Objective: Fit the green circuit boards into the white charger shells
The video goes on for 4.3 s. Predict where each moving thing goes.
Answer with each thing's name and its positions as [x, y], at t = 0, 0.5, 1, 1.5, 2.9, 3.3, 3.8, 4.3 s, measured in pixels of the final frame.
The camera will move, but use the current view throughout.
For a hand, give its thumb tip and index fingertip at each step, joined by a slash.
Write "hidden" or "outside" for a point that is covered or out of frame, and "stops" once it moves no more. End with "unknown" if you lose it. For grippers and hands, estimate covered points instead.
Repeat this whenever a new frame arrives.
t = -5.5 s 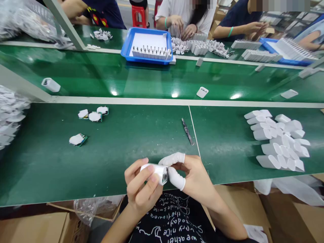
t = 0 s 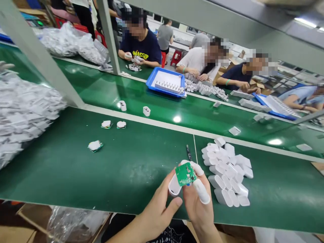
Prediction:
white charger shell: [175, 186] [160, 197] [158, 204] [150, 204] [160, 197] [160, 200] [156, 187] [154, 155]
green circuit board: [185, 174] [226, 212] [213, 216] [219, 221] [191, 194] [194, 197] [186, 188] [180, 152]
left hand: [177, 192]/[177, 170] [184, 200]/[191, 182] [184, 206]/[189, 188] [186, 213]/[192, 193] [174, 190]/[187, 187] [178, 192]/[188, 191] [173, 187]/[182, 180] [179, 159]/[176, 153]
right hand: [195, 178]/[189, 165] [221, 239]/[214, 214] [201, 242]/[204, 221] outside/[204, 228] [190, 188]/[184, 190] [190, 191]/[185, 194] [180, 185]/[181, 187] [218, 177]/[214, 174]

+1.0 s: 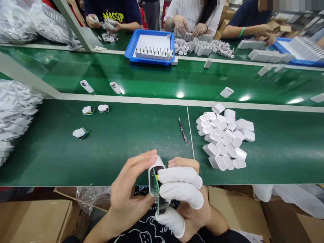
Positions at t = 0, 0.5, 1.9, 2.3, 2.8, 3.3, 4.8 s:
white charger shell: [156, 175] [149, 177] [159, 169] [159, 172] [155, 162] [150, 135] [142, 99]
green circuit board: [158, 190] [162, 195] [159, 166] [162, 169] [159, 161] [147, 124] [149, 86]
left hand: [156, 178]/[156, 161] [156, 184]/[157, 166] [154, 163]/[159, 160] [158, 165]/[163, 163] [156, 160]/[158, 154] [154, 133]/[151, 127] [158, 98]/[158, 90]
right hand: [161, 212]/[158, 194] [160, 218]/[157, 200] [167, 160]/[161, 163] [168, 163]/[161, 166] [160, 158]/[161, 160] [205, 146]/[201, 143] [219, 150]/[207, 150]

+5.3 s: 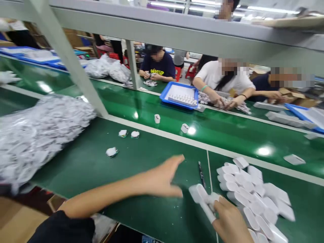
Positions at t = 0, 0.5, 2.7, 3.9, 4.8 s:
white charger shell: [201, 194] [96, 207] [176, 219] [183, 206] [177, 199]
green circuit board: [135, 134] hidden [178, 241] [179, 209] [173, 200]
left hand: [182, 178]/[182, 153] [109, 213]/[114, 190] [179, 225]/[183, 198] [178, 209]/[183, 200] [172, 197]/[173, 196]

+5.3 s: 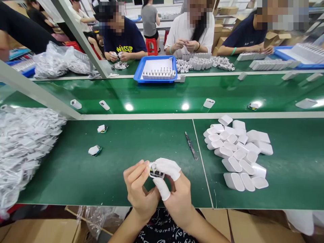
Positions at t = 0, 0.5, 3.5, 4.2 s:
white charger shell: [156, 170] [165, 180] [129, 106] [129, 106]
green circuit board: [156, 173] [173, 181] hidden hidden
white charger shell: hidden hidden [145, 180] [122, 178]
green circuit board: [253, 106] [253, 106] [169, 148] [156, 151]
left hand: [156, 172]/[151, 169] [167, 177]/[171, 173] [146, 183]/[144, 164] [128, 181]/[118, 166]
right hand: [157, 177]/[155, 169] [178, 174]/[172, 175] [172, 156]/[172, 147] [174, 150]/[173, 152]

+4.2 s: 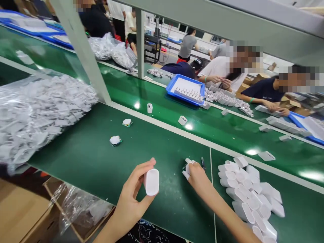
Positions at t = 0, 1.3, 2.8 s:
white charger shell: [152, 182] [194, 208] [190, 214]
green circuit board: [187, 168] [268, 213] hidden
left hand: [154, 187]/[153, 169] [194, 219]/[201, 192] [189, 215]/[197, 194]
right hand: [187, 170]/[186, 173] [238, 229]/[234, 203] unknown

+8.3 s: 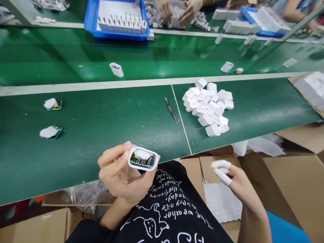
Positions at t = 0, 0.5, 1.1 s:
white charger shell: [143, 159] [172, 194] [170, 180]
green circuit board: [142, 160] [171, 196] [173, 184]
left hand: [153, 153]/[132, 149] [175, 179]/[166, 196] [162, 173]/[171, 179]
right hand: [212, 166]/[210, 166] [199, 171]/[191, 160] [180, 170]/[176, 180]

